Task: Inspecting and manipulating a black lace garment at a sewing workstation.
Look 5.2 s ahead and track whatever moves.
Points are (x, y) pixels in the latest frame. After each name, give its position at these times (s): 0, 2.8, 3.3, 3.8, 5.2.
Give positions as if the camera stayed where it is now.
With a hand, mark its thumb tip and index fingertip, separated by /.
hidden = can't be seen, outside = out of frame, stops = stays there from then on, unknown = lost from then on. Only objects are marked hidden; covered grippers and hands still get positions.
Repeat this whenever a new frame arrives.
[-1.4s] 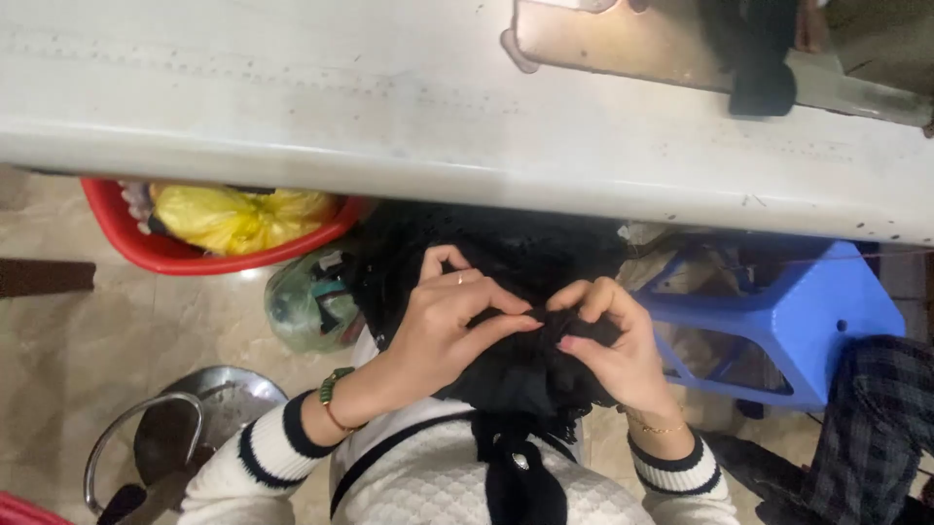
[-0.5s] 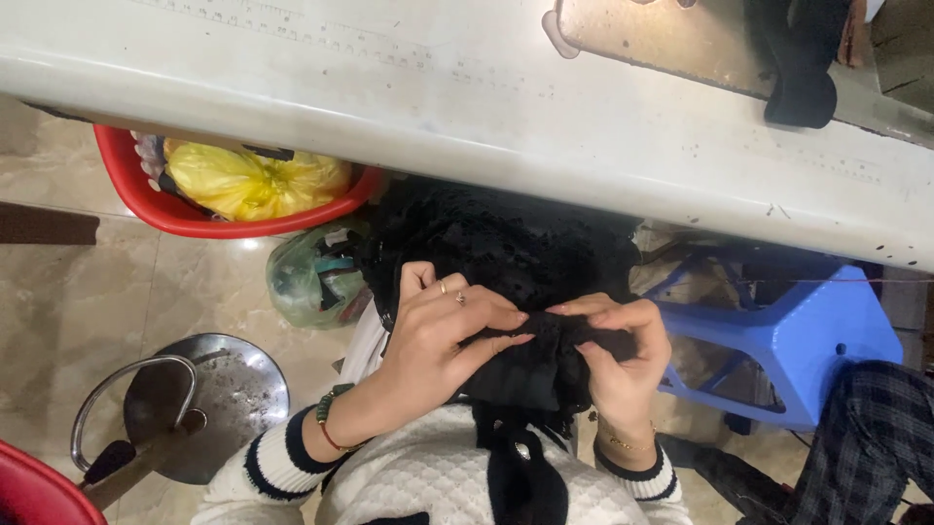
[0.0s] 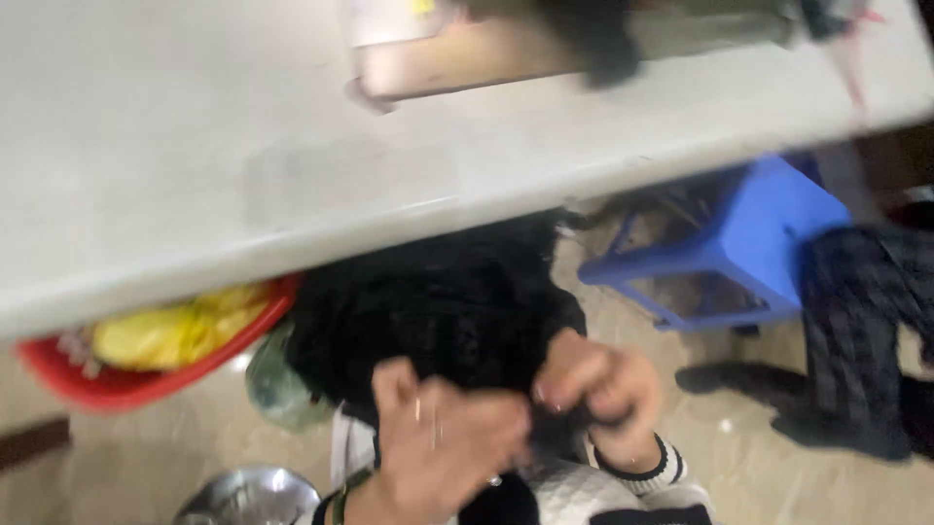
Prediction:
black lace garment: (445, 335) (504, 320) (469, 314) (472, 327) (477, 312)
left hand: (504, 436)/(526, 433) (444, 351)/(439, 363) (487, 312)/(480, 333) (453, 312)/(445, 339) (485, 372)/(457, 376)
right hand: (594, 418)/(596, 405) (626, 347)/(603, 339) (531, 348)/(521, 305) (602, 310)/(589, 301) (530, 371)/(533, 354)

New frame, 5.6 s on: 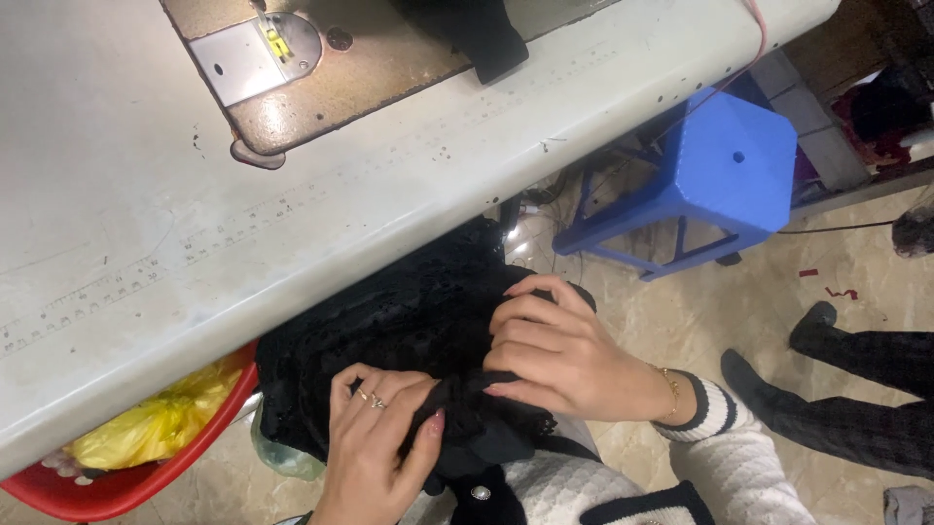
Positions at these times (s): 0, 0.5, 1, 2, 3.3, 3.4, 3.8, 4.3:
black lace garment: (416, 347) (419, 349) (414, 349) (551, 386) (396, 399) (398, 393) (392, 393) (410, 382)
left hand: (433, 407)/(444, 396) (429, 413)/(430, 407) (442, 453)/(430, 429) (477, 442)/(496, 388) (474, 347)/(470, 345) (471, 344)/(473, 342) (457, 333)/(467, 334) (477, 373)/(454, 345)
right hand: (482, 390)/(494, 369) (470, 399)/(491, 384) (486, 419)/(491, 400) outside/(903, 392) (541, 348)/(583, 346) (532, 342)/(567, 346) (519, 339)/(556, 339) (518, 378)/(547, 372)

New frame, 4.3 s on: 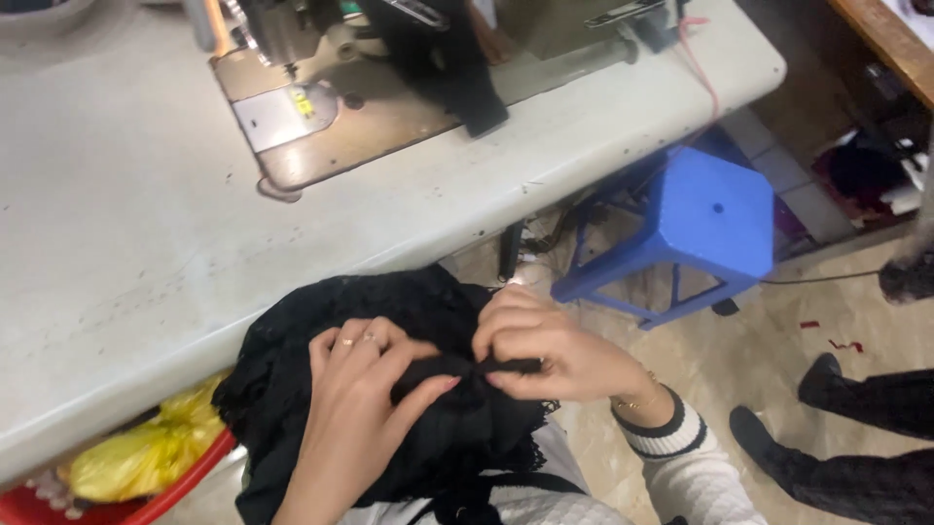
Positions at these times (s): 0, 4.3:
black lace garment: (391, 382) (469, 313)
right hand: (484, 375)/(512, 373) (523, 409)/(523, 412)

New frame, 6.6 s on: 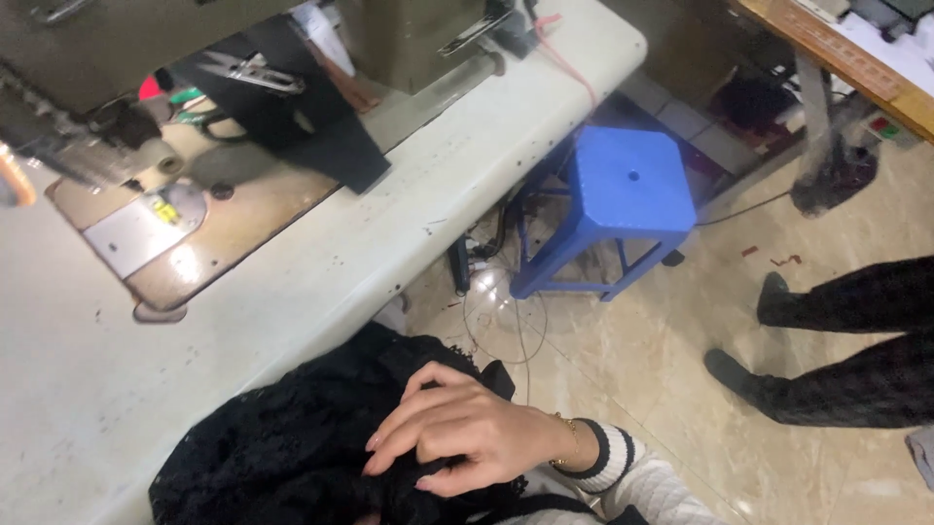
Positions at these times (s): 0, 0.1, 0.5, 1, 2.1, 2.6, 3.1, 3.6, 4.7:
black lace garment: (321, 435) (318, 442) (288, 496) (280, 503) (281, 509) (288, 503) (271, 517) (306, 515) (478, 473)
right hand: (409, 483)/(440, 475) (415, 495)/(432, 487) (367, 499)/(393, 480) (365, 470)/(401, 464) (378, 479)/(411, 469) (375, 486)/(408, 470) outside outside (794, 519)/(800, 489)

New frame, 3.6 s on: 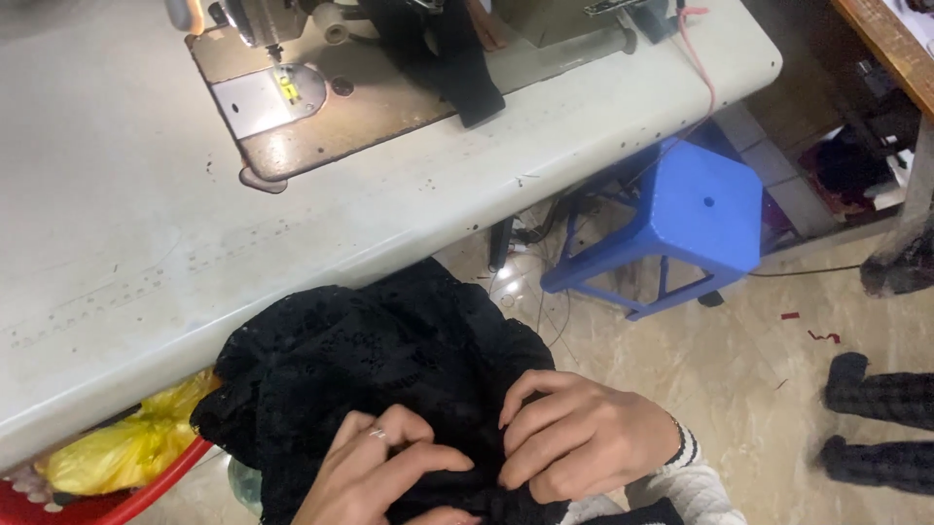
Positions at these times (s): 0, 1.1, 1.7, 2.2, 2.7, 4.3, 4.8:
black lace garment: (379, 394) (525, 415) (584, 421) (492, 357) (474, 354) (480, 315) (515, 303)
left hand: (474, 503)/(469, 463) (421, 419)/(422, 376) (435, 388)/(453, 386) unknown
right hand: (538, 495)/(538, 497) outside/(876, 507) (886, 437)/(908, 427) (679, 318)/(690, 322) (586, 323)/(616, 331) (460, 410)/(430, 389) (571, 429)/(560, 407)

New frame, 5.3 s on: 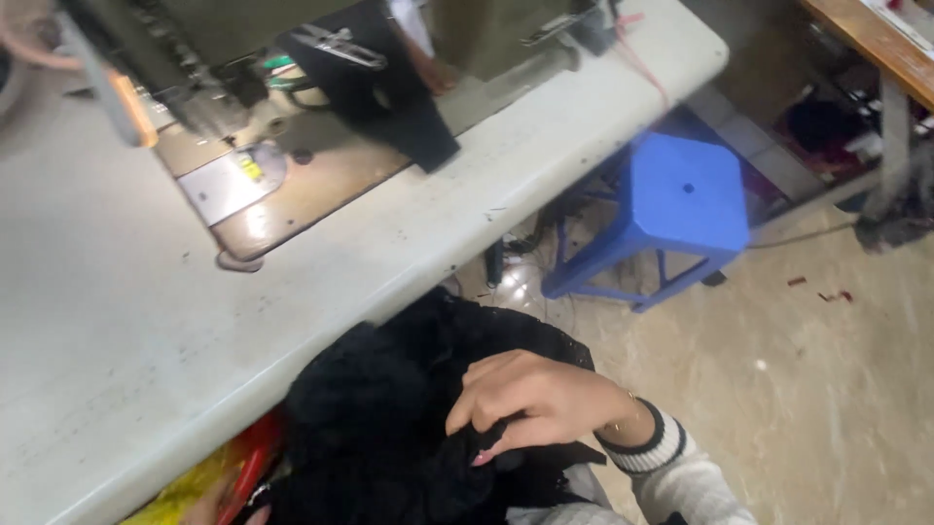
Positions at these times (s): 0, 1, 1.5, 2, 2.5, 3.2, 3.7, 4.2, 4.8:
black lace garment: (416, 420) (429, 395) (427, 428) (417, 438) (410, 442) (376, 489) outside (401, 432) (367, 478)
left hand: (269, 509)/(241, 465) (450, 470)/(422, 477) (387, 402)/(370, 443) (370, 396)/(346, 445) (344, 406)/(343, 419) (316, 429)/(324, 437) outside/(295, 495) (402, 476)/(382, 463) (230, 510)/(168, 524)
right hand: (477, 462)/(493, 441) (477, 469)/(467, 464) (445, 383)/(435, 375) (486, 355)/(466, 344) (440, 372)/(443, 375) (403, 428)/(388, 370) (473, 437)/(478, 458) (388, 503)/(367, 454) (468, 393)/(477, 385)

